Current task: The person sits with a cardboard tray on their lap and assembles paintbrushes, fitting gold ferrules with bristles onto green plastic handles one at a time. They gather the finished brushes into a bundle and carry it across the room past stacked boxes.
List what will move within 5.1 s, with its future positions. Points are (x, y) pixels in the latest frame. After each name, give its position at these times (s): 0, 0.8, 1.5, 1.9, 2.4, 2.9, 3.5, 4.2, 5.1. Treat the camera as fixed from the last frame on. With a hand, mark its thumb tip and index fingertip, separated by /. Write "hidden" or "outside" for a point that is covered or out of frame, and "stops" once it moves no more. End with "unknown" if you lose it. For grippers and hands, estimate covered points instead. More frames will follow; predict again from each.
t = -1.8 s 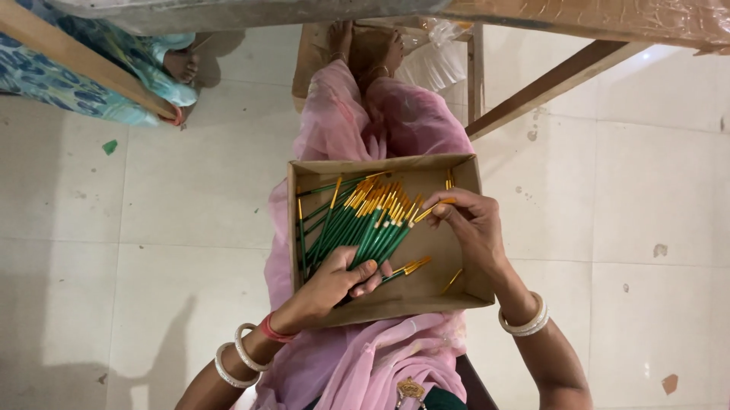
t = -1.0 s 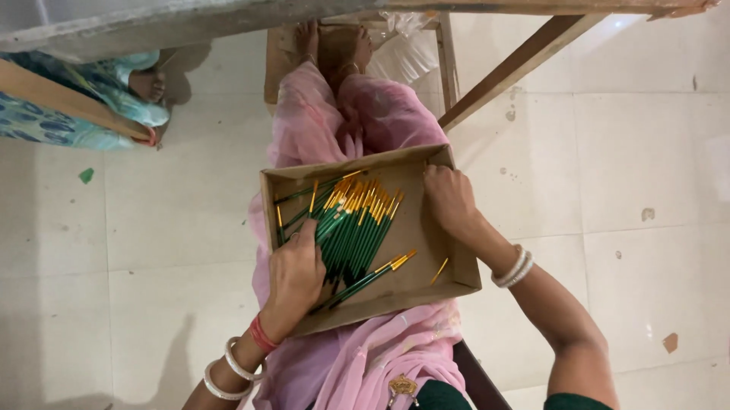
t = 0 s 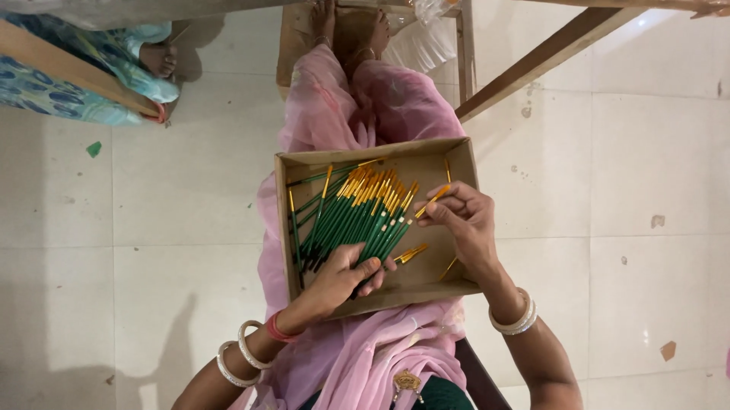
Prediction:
bunch of bare green handles: (376, 248) (373, 240) (359, 222) (377, 233) (378, 243) (370, 232) (348, 219) (345, 227) (353, 230)
gold ferrule with bristles: (431, 202) (417, 217) hidden hidden hidden hidden hidden hidden hidden
gold ferrule with bristles: hidden (431, 189) (439, 192) (444, 193) (431, 203) (411, 200) hidden hidden hidden
left hand: (379, 259)/(388, 268) (377, 258)/(380, 267) (357, 232)/(370, 233) (378, 245)/(392, 252) (377, 251)/(391, 262) (352, 249)/(358, 230) (346, 236)/(353, 236) (349, 235)/(361, 237) (356, 237)/(367, 242)
right hand: (432, 204)/(431, 196) (417, 217)/(420, 213) (440, 189)/(443, 185) (444, 192)/(439, 187) (433, 197)/(426, 198) (417, 198)/(413, 193) (442, 185)/(445, 178) (455, 192)/(454, 185) (442, 182)/(443, 177)

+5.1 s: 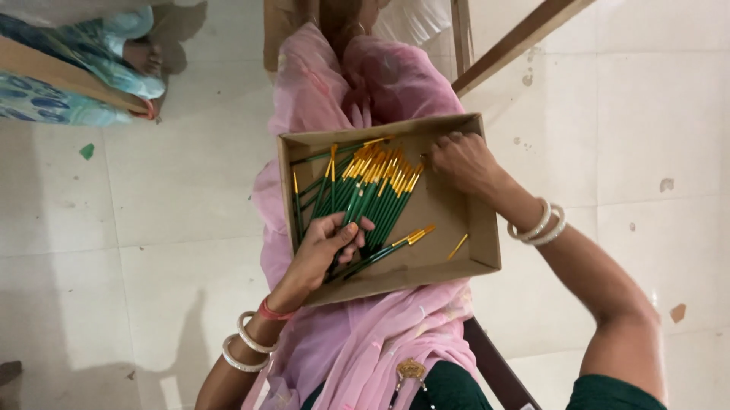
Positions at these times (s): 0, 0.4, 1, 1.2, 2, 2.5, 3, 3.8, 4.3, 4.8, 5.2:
bunch of bare green handles: (351, 216) (374, 227) (368, 223) (363, 218) (383, 229) (385, 236) (367, 209) (378, 237) (375, 241) (372, 259) hidden
gold ferrule with bristles: hidden (429, 180) (401, 200) hidden hidden hidden hidden hidden hidden hidden hidden
gold ferrule with bristles: (421, 236) (421, 236) (421, 236) (420, 235) (440, 189) (420, 212) hidden hidden hidden hidden hidden
gold ferrule with bristles: (459, 246) (459, 246) (459, 246) (459, 246) (459, 246) (459, 246) (454, 251) (420, 196) (411, 202) (411, 226) hidden
left hand: (355, 224)/(367, 228) (366, 235)/(378, 251) (361, 232)/(359, 237) (358, 228)/(349, 235) (375, 234)/(389, 247) (382, 240)/(392, 250) (363, 222)/(352, 227) (369, 243)/(390, 263) (368, 242)/(388, 268) (373, 255)/(390, 268) (369, 247)/(366, 239)
right hand: (441, 160)/(442, 154) (433, 178)/(427, 174) (416, 203)/(414, 192) (431, 230)/(423, 225) (442, 187)/(437, 186) (423, 204)/(417, 202) (457, 239)/(457, 239) (425, 197)/(419, 191) (416, 202)/(413, 194) (420, 214)/(425, 215) (400, 208)/(401, 208)

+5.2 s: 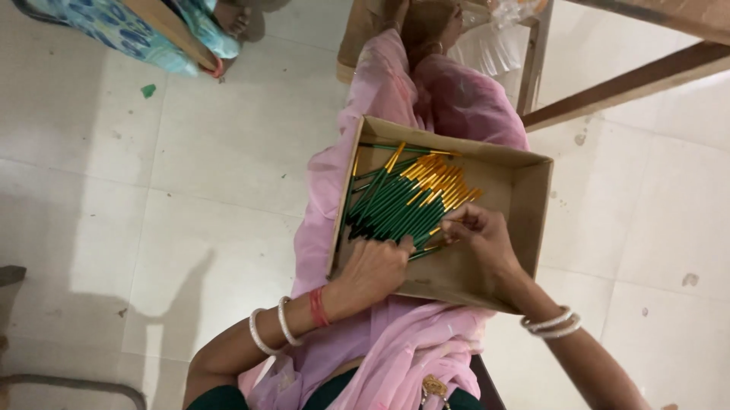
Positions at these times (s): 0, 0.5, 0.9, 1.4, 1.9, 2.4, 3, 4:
bundle of green paintbrushes with gold ferrules: (406, 203) (401, 206) (415, 231) (416, 230) (416, 230) (422, 236) (419, 233) (433, 178)
left hand: (408, 253)/(406, 245) (383, 239)/(385, 216) (388, 237)/(388, 221) (387, 238)/(389, 217) (406, 223)/(401, 171) (435, 283)/(437, 203) (428, 270)/(441, 204) (436, 202)/(433, 189)
right hand: (447, 224)/(447, 225) (406, 175)/(389, 164) (390, 183)/(373, 174) (433, 186)/(427, 175) (429, 194)/(420, 185) (492, 199)/(497, 173) (503, 211)/(511, 193) (532, 210)/(536, 191)

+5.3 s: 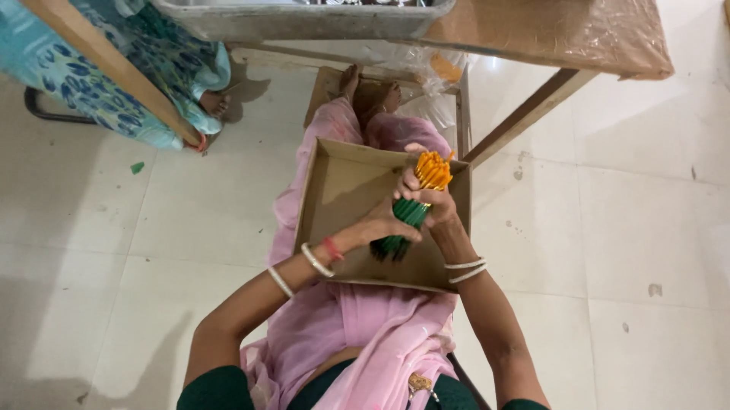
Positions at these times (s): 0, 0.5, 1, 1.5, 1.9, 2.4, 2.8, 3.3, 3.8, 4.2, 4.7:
bundle of green paintbrushes with gold ferrules: (414, 205) (413, 212) (416, 249) (401, 197) (379, 198) (393, 209) (384, 218) (408, 179) outside outside outside
left hand: (416, 233)/(417, 205) (398, 245)/(392, 229) (411, 295)/(414, 293) (401, 227)/(404, 200) (392, 224)/(390, 206) (404, 237)/(406, 222) (402, 239)/(402, 227) (415, 204)/(414, 184) (543, 10)/outside (513, 17)/outside outside
right hand: (415, 196)/(410, 148) (390, 219)/(408, 169) (433, 258)/(408, 220) (386, 208)/(399, 143) (375, 206)/(377, 151) (380, 216)/(379, 181) (407, 181)/(427, 153) (390, 193)/(400, 157) outside outside outside

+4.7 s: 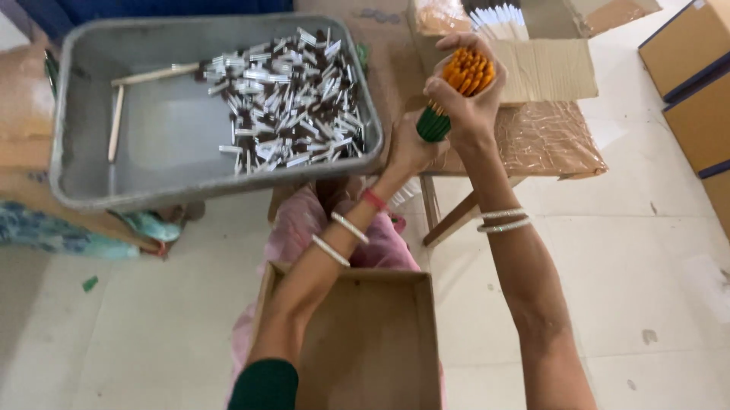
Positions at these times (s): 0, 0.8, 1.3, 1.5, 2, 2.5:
bundle of green paintbrushes with gold ferrules: (447, 102) (456, 120) (441, 180) (384, 249) (395, 355) outside
left hand: (448, 139)/(441, 129) (463, 164)/(459, 121) (453, 227)/(454, 193) (421, 288)/(418, 269) (407, 403)/(407, 375) outside
right hand: (431, 86)/(444, 53) (449, 120)/(452, 88) (461, 184)/(462, 141) (470, 291)/(447, 237) (390, 360)/(378, 308) outside/(334, 385)

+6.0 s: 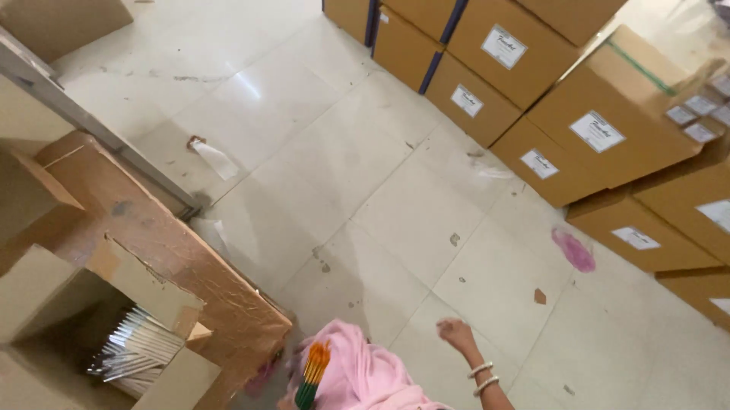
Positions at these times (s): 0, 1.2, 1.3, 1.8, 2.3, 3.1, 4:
bundle of green paintbrushes with gold ferrules: (311, 378) (335, 1) (318, 0) outside outside outside outside
left hand: (329, 383)/(319, 368) (356, 34)/(353, 36) (336, 5)/(334, 8) outside outside outside outside
right hand: (437, 331)/(435, 324) outside outside outside outside outside outside

